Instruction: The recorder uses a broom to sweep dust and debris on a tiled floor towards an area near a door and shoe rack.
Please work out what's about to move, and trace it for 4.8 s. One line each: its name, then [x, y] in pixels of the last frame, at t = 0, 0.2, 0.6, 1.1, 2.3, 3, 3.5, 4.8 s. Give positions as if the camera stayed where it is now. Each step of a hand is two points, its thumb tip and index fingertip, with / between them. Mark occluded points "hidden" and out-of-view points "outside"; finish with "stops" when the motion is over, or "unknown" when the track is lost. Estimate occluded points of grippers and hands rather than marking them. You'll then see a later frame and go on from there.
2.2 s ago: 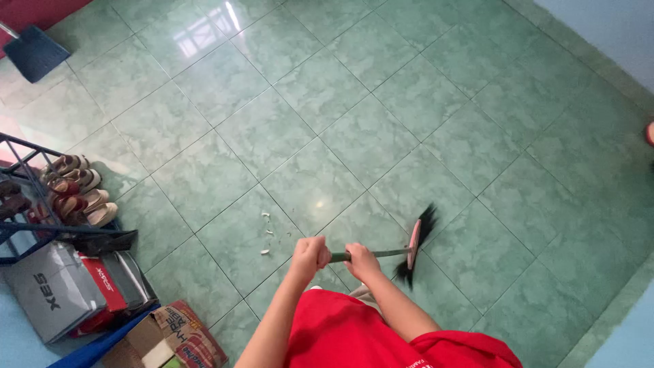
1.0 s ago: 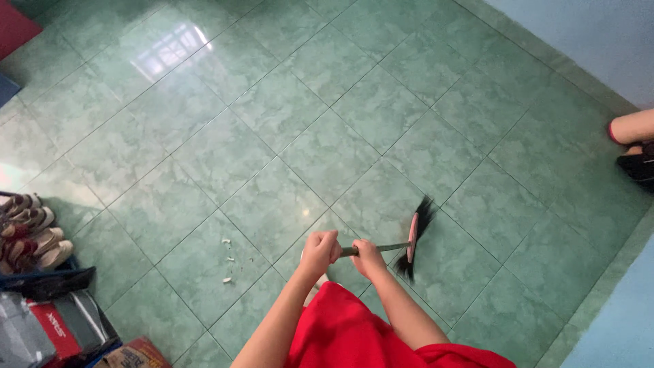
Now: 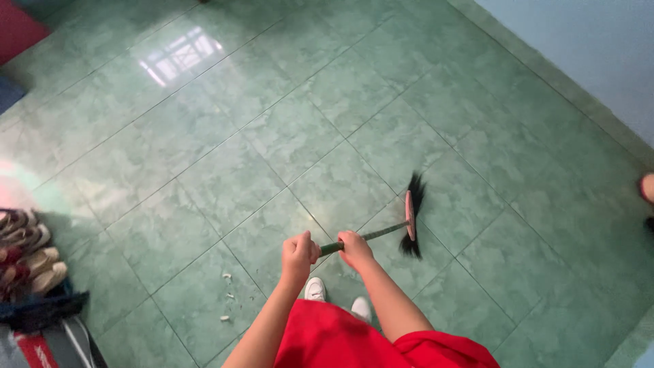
broom with green handle and black bristles: [384, 231] [384, 219] [384, 199] [304, 203] [317, 200] [354, 206] [249, 237] [310, 195]
left hand: [305, 231]/[307, 254] [304, 223]/[310, 244] [304, 213]/[314, 233] [251, 251]/[268, 276] [256, 276]/[282, 292] [283, 255]/[299, 273] [184, 294]/[207, 318] [185, 243]/[202, 262]
right hand: [342, 247]/[341, 243] [342, 238]/[340, 234] [343, 228]/[343, 222] [282, 244]/[280, 241] [298, 247]/[295, 246] [327, 243]/[324, 244] [238, 274]/[234, 269] [274, 237]/[276, 228]

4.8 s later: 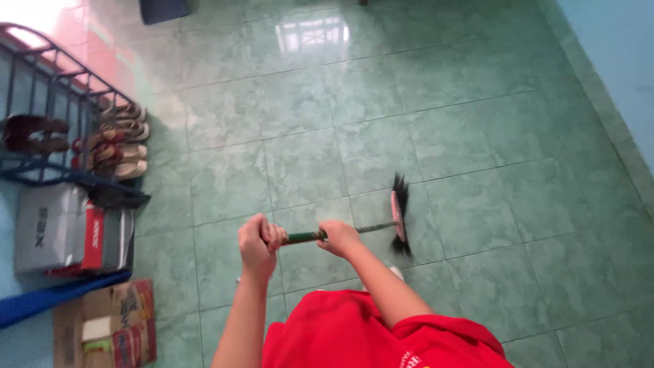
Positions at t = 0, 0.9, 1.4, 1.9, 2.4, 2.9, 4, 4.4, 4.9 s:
broom with green handle and black bristles: [373, 227] [484, 211] [441, 183] [410, 178] [440, 183] [342, 163] [359, 154] [362, 119] [450, 104]
left hand: [255, 213]/[260, 237] [429, 192]/[431, 212] [381, 193]/[389, 214] [364, 191]/[375, 217] [385, 186]/[391, 206] [288, 165]/[297, 190] [305, 153]/[312, 176] [332, 121]/[333, 138] [411, 110]/[411, 122]
right hand: [319, 243]/[325, 235] [433, 222]/[435, 217] [396, 211]/[396, 208] [367, 212]/[371, 206] [398, 209]/[400, 205] [309, 197]/[310, 192] [329, 186]/[328, 183] [337, 156]/[337, 152] [416, 136]/[415, 134]

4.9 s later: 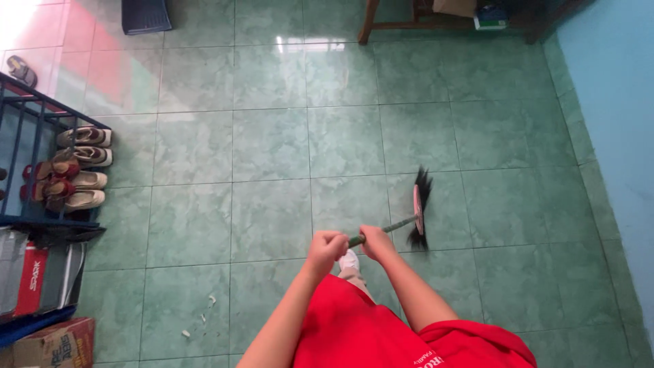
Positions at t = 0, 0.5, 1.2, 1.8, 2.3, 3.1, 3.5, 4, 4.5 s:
broom with green handle and black bristles: [398, 225] [360, 197] [358, 180] [288, 186] [329, 175] [395, 175] [398, 158] [390, 118] [380, 67]
left hand: [344, 239]/[341, 252] [300, 207]/[299, 229] [280, 198]/[284, 220] [232, 214]/[237, 241] [256, 198]/[262, 225] [345, 173]/[344, 196] [358, 147]/[353, 166] [342, 84]/[338, 103] [330, 39]/[329, 58]
right hand: [363, 240]/[363, 236] [329, 221]/[326, 220] [323, 211]/[322, 209] [265, 223]/[261, 220] [302, 207]/[300, 205] [356, 199]/[358, 194] [361, 182]/[363, 171] [351, 134]/[355, 129] [346, 96]/[347, 91]

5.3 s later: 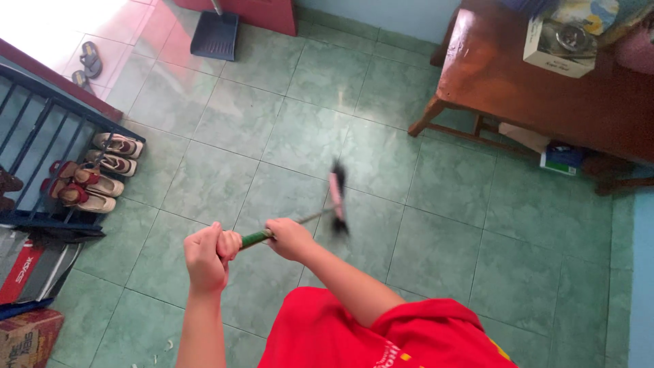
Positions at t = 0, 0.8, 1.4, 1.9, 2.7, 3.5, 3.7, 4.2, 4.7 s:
broom with green handle and black bristles: [312, 217] [303, 246] [320, 272] [261, 265] [315, 283] [349, 251] [384, 249] [439, 231] [431, 158]
left hand: [213, 224]/[214, 256] [220, 259]/[220, 287] [233, 279]/[229, 305] [168, 287]/[168, 318] [235, 274]/[230, 298] [259, 225]/[249, 251] [309, 214]/[298, 238] [387, 201]/[378, 219] [379, 158]/[376, 178]
right hand: [270, 241]/[270, 235] [270, 263]/[268, 261] [289, 283]/[288, 279] [234, 279]/[231, 275] [280, 284]/[280, 279] [307, 253]/[310, 247] [339, 249]/[343, 243] [393, 234]/[396, 230] [393, 184]/[391, 180]

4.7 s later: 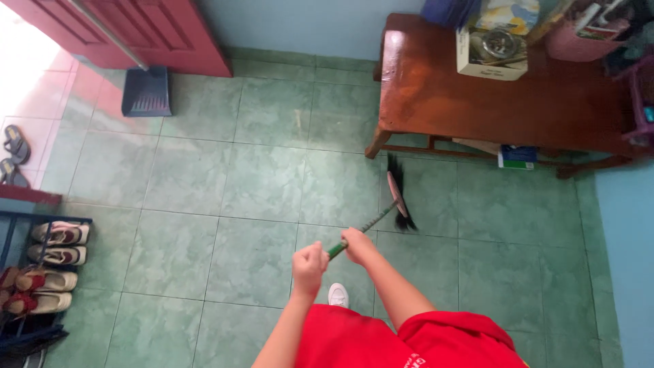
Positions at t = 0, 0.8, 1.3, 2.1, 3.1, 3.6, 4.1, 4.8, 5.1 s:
broom with green handle and black bristles: [376, 220] [343, 206] [273, 193] [285, 177] [314, 108] [352, 74] [389, 109] [319, 77] [368, 84]
left hand: [317, 243]/[318, 267] [272, 215]/[272, 239] [190, 202]/[191, 230] [204, 178]/[205, 205] [241, 105]/[241, 129] [278, 76]/[277, 97] [346, 99]/[345, 116] [246, 63]/[250, 87] [312, 83]/[312, 103]
right hand: [347, 244]/[344, 240] [310, 233]/[310, 227] [246, 219]/[245, 216] [258, 205]/[257, 201] [287, 146]/[286, 145] [323, 116]/[322, 113] [368, 140]/[367, 136] [292, 119]/[290, 116] [345, 121]/[342, 117]

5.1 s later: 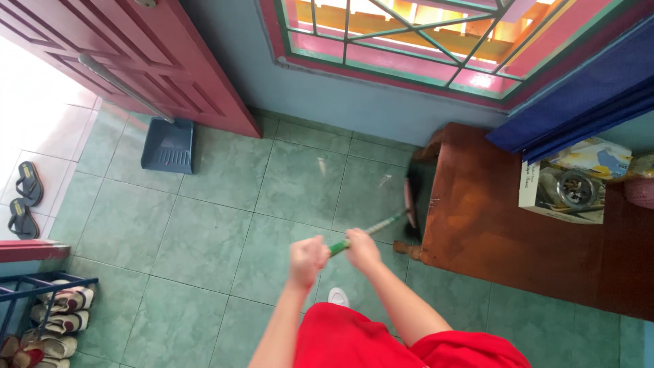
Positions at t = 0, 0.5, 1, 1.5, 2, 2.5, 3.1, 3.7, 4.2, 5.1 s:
broom with green handle and black bristles: [381, 225] [354, 220] [284, 249] [335, 270] [261, 322] [288, 354] outside outside [233, 357] [400, 289]
left hand: [316, 237]/[314, 261] [291, 248]/[293, 273] [171, 310]/[180, 338] [264, 307]/[265, 332] outside outside outside outside outside [353, 302]/[353, 326]
right hand: [352, 245]/[348, 240] [328, 245]/[326, 243] [257, 289]/[254, 285] [312, 293]/[309, 290] [243, 340]/[239, 337] [272, 355]/[268, 354] outside outside [221, 363]/[215, 362] [376, 296]/[374, 292]

